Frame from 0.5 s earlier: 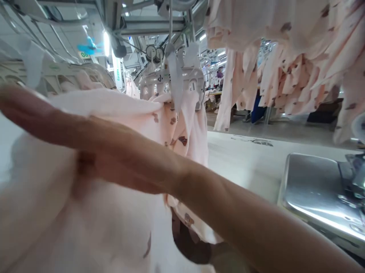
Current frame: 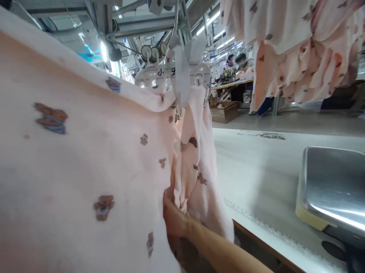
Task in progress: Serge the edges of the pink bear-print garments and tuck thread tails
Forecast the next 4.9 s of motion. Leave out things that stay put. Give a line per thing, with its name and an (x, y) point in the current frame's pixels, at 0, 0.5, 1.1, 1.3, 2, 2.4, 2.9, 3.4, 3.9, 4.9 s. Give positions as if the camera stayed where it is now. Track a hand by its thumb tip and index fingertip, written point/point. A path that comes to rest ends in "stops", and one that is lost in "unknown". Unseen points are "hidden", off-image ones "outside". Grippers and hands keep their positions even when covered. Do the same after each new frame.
pink bear-print garment: (185, 189) (204, 182) (201, 171) (204, 168) (212, 166) (214, 166) (221, 170) (228, 173) (233, 173) (238, 173)

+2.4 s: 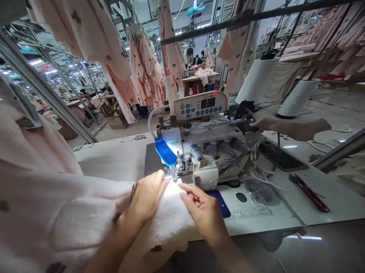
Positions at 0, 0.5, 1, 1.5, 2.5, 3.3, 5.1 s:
pink bear-print garment: (80, 212) (83, 217) (82, 227) (77, 229) (87, 220) (82, 206) (28, 172)
left hand: (164, 177)/(161, 185) (177, 230)/(183, 222) (180, 256)/(187, 249) (185, 250)/(179, 213) (167, 216)/(176, 201) (161, 167)/(168, 166) outside
right hand: (181, 190)/(176, 188) (184, 213)/(185, 203) (186, 259)/outside (198, 249)/(189, 246) unknown

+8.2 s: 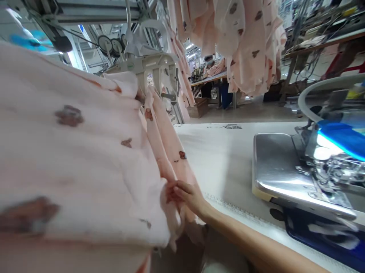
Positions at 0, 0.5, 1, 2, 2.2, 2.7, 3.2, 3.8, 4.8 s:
pink bear-print garment: (108, 167) (107, 180) (204, 178) (238, 148) (219, 156) (254, 150) (233, 154) (237, 152) (274, 164)
right hand: (169, 192)/(167, 196) (144, 198)/(129, 230) (296, 246)/(246, 206) outside outside/(361, 195) outside/(306, 219) (346, 212)/(337, 207) (344, 208)/(336, 189) outside

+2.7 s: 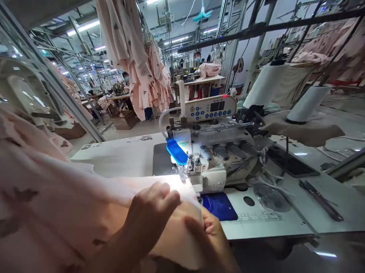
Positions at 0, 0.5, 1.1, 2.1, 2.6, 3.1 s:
pink bear-print garment: (80, 212) (97, 202) (104, 196) (116, 211) (102, 218) (114, 208)
left hand: (177, 200)/(171, 212) (169, 180)/(168, 187) (176, 178)/(174, 174) (191, 251)/(197, 242) (193, 251)/(189, 239) (175, 207)/(185, 196)
right hand: (189, 220)/(176, 218) (188, 200)/(189, 194) (188, 197)/(188, 181) (196, 247)/(197, 257) (212, 249)/(199, 246) (201, 211)/(194, 208)

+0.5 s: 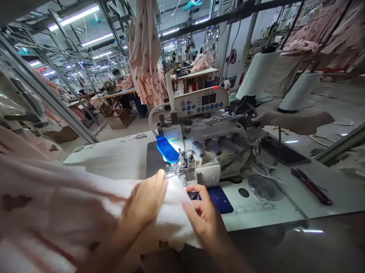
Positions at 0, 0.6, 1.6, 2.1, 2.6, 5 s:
pink bear-print garment: (77, 212) (86, 204) (95, 223) (76, 233) (92, 220) outside
left hand: (162, 179)/(162, 185) (169, 176)/(167, 172) (185, 249)/(190, 241) (187, 249)/(183, 238) (168, 206)/(178, 194) unknown
right hand: (181, 198)/(183, 192) (181, 195)/(182, 178) (189, 246)/(191, 255) (205, 248)/(192, 245) (195, 209)/(187, 206) outside

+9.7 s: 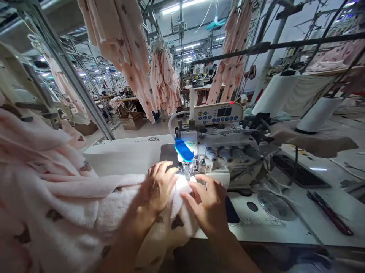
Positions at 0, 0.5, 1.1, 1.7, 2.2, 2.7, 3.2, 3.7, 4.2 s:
pink bear-print garment: (86, 212) (102, 202) (117, 199) (121, 196) (119, 207) (122, 210) (118, 211) (128, 202) (132, 192)
left hand: (175, 177)/(178, 173) (178, 182)/(174, 192) (179, 178)/(176, 185) (193, 198)/(188, 185) (189, 232)/(197, 224) unknown
right hand: (189, 190)/(190, 187) (196, 197)/(193, 206) (199, 201)/(190, 193) (196, 208)/(198, 186) (192, 233)/(201, 247) (200, 250)/outside (208, 254)/(197, 241) (213, 230)/(199, 223) (202, 190)/(197, 189)

